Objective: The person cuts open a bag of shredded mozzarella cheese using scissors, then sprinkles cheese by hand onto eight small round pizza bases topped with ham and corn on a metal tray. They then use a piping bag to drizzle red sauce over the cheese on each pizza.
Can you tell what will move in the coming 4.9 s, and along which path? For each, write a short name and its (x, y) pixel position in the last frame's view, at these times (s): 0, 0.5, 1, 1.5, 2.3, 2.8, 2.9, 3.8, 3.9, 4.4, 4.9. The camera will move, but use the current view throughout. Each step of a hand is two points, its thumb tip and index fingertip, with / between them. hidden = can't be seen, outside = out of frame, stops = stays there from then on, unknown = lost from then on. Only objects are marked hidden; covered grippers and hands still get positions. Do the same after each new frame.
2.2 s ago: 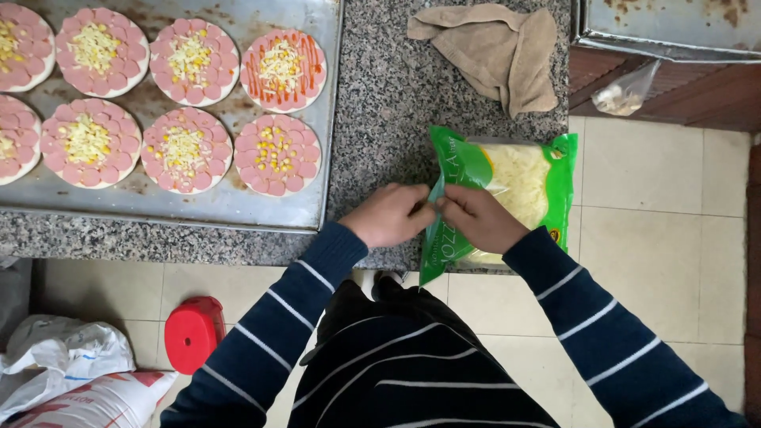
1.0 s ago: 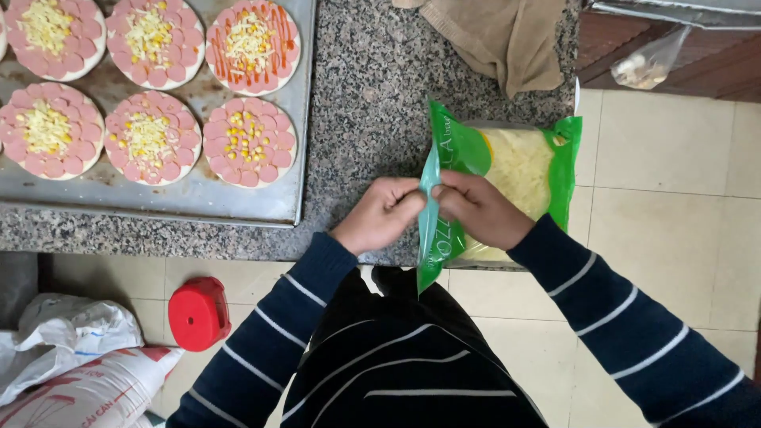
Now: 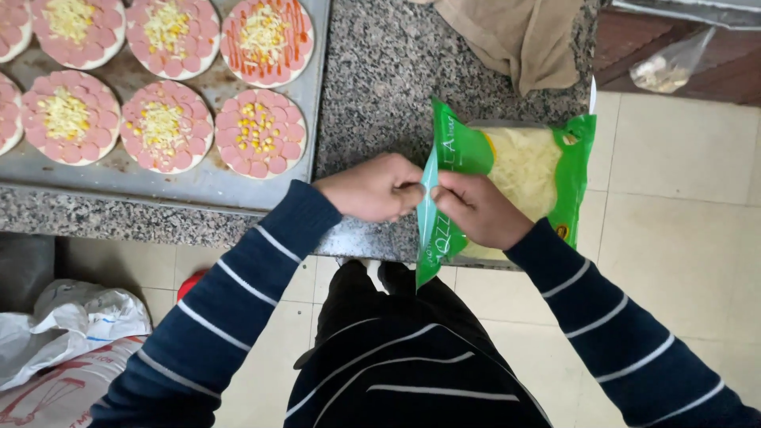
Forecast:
left hand: (425, 194)/(412, 216) (426, 189)/(407, 205) (428, 191)/(413, 209) (437, 204)/(423, 214) (433, 207)/(418, 217) (431, 201)/(422, 215) (430, 197)/(421, 212) (440, 197)/(425, 206) (439, 190)/(427, 202) (412, 190)/(401, 199) (419, 175)/(419, 181)
right hand: (436, 194)/(448, 210) (440, 195)/(445, 210) (442, 193)/(446, 208) (448, 204)/(467, 212) (451, 206)/(451, 224) (452, 202)/(449, 217) (447, 201)/(446, 219) (430, 200)/(444, 211) (429, 200)/(442, 209) (475, 192)/(488, 200) (441, 185)/(470, 198)

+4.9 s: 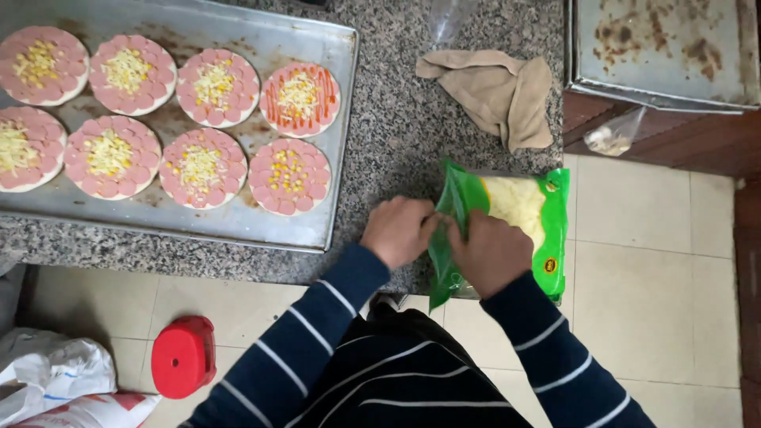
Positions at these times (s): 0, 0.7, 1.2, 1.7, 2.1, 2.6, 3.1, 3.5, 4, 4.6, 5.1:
green bag full of shredded mozzarella: (502, 232) (490, 224) (493, 222) (493, 228) (493, 227) (486, 216) stops
pinch of shredded cheese: hidden hidden hidden hidden (447, 212) (345, 197) (72, 121) (51, 53) (67, 65) (58, 60) (89, 79)
left hand: (434, 214)/(431, 220) (448, 233)/(460, 202) (468, 212)/(481, 199) (463, 191)/(454, 209) (442, 213)/(446, 210) (350, 206)/(350, 190) (112, 127)/(112, 117) (37, 48)/(52, 44) (37, 58)/(43, 23) (40, 49)/(51, 41) (70, 81)/(83, 77)
right hand: (451, 223)/(474, 236) (481, 202)/(496, 220) (471, 203)/(486, 225) (492, 198)/(506, 219) (472, 196)/(490, 210) (363, 155)/(364, 160) (77, 110)/(108, 107) (94, 72)/(102, 66) (114, 85)/(122, 82) (89, 70)/(99, 68) (113, 86)/(109, 77)

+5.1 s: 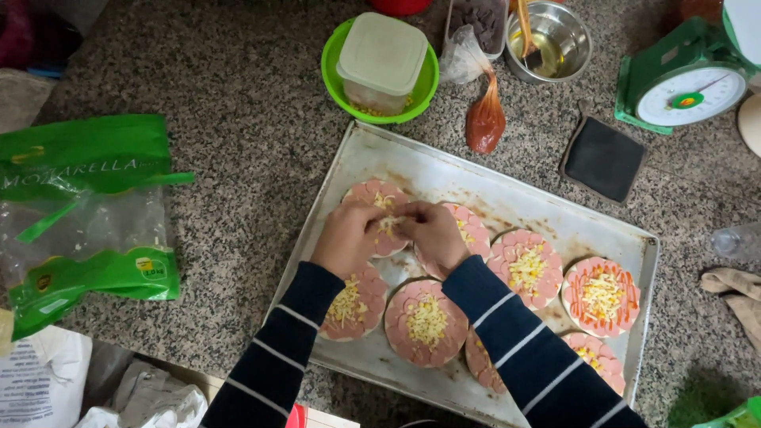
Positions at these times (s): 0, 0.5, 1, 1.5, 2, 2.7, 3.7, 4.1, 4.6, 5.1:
pinch of shredded cheese: hidden hidden hidden hidden hidden hidden outside outside (415, 264) (386, 215)
left hand: (377, 225)/(383, 220) (365, 204)/(376, 193) (354, 209)/(364, 196) (394, 237)/(407, 201) (597, 359)/(602, 366) outside outside outside/(696, 425) (431, 269)/(441, 256) (373, 220)/(381, 218)
right hand: (394, 225)/(388, 212) (400, 209)/(386, 200) (394, 210)/(375, 201) (429, 210)/(407, 201) (645, 386)/(637, 382) outside outside (722, 406)/(651, 382) (421, 262)/(413, 257) (395, 218)/(396, 211)

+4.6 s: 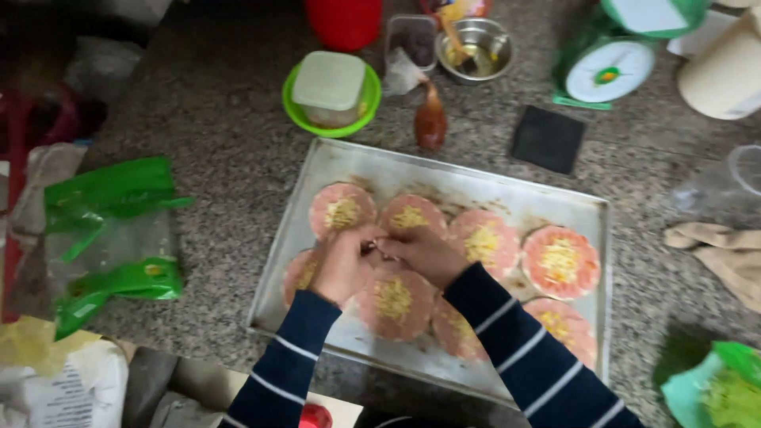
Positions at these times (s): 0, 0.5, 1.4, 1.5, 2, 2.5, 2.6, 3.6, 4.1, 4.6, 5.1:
pinch of shredded cheese: (375, 246) (353, 212) (346, 203) (352, 205) (380, 201) (452, 249) (479, 275) (485, 326) stops
left hand: (389, 249)/(395, 236) (345, 219)/(353, 217) (346, 212)/(349, 209) (344, 218)/(347, 218) (340, 228)/(340, 218) (465, 271)/(468, 229) (488, 287)/(493, 265) (475, 304)/(479, 299) (472, 301)/(486, 288) (472, 314)/(475, 311) (457, 314)/(464, 310)
right hand: (378, 243)/(376, 243) (370, 218)/(373, 214) (351, 210)/(357, 208) (366, 208)/(370, 207) (386, 202)/(389, 201) (461, 250)/(458, 241) (483, 270)/(480, 261) (491, 321)/(490, 320) (471, 315)/(471, 306) (476, 318)/(476, 312) (485, 314)/(485, 308)

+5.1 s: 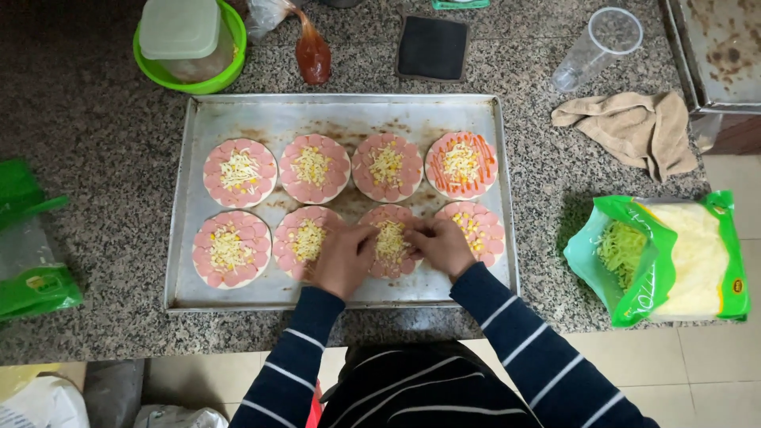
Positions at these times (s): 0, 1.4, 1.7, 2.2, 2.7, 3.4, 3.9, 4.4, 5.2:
green bag full of shredded mozzarella: (660, 259) (660, 259) (660, 259) (660, 259) (660, 259) (660, 259) (636, 263) (637, 258) (662, 261)
pinch of shredded cheese: (394, 240) (408, 240) (479, 227) (492, 233) (472, 230) (472, 230) hidden hidden hidden
left hand: (373, 240)/(380, 234) (375, 234)/(383, 228) (387, 251)/(393, 243) (407, 236)/(407, 232) (447, 244)/(458, 231) (451, 253)/(467, 224) (601, 267)/(597, 254) (585, 252)/(581, 263) (504, 243)/(502, 230)
right hand: (406, 234)/(407, 229) (421, 231)/(423, 224) (481, 217)/(475, 214) (500, 214)/(485, 220) (521, 220)/(483, 220) (532, 240)/(505, 234) (638, 279)/(661, 242) (641, 273)/(655, 242) (524, 217)/(503, 220)

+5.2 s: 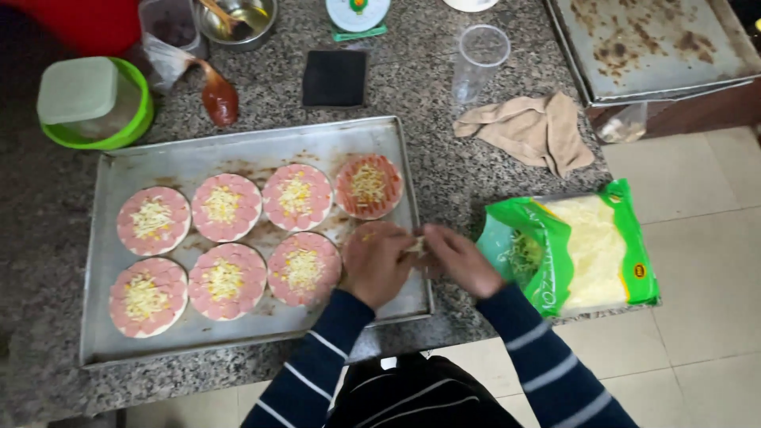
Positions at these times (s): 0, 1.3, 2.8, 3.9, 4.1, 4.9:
pinch of shredded cheese: (415, 246) (384, 250) (385, 248) (388, 253) (387, 254) (379, 253)
left hand: (419, 256)/(418, 243) (372, 238)/(377, 236) (397, 251)/(395, 229) (384, 241)/(392, 229) (379, 245)/(391, 240) (363, 243)/(373, 233)
right hand: (425, 229)/(418, 233) (401, 246)/(400, 238) (389, 235)/(389, 230) (404, 241)/(395, 231) (408, 238)/(398, 227) (416, 238)/(410, 232)

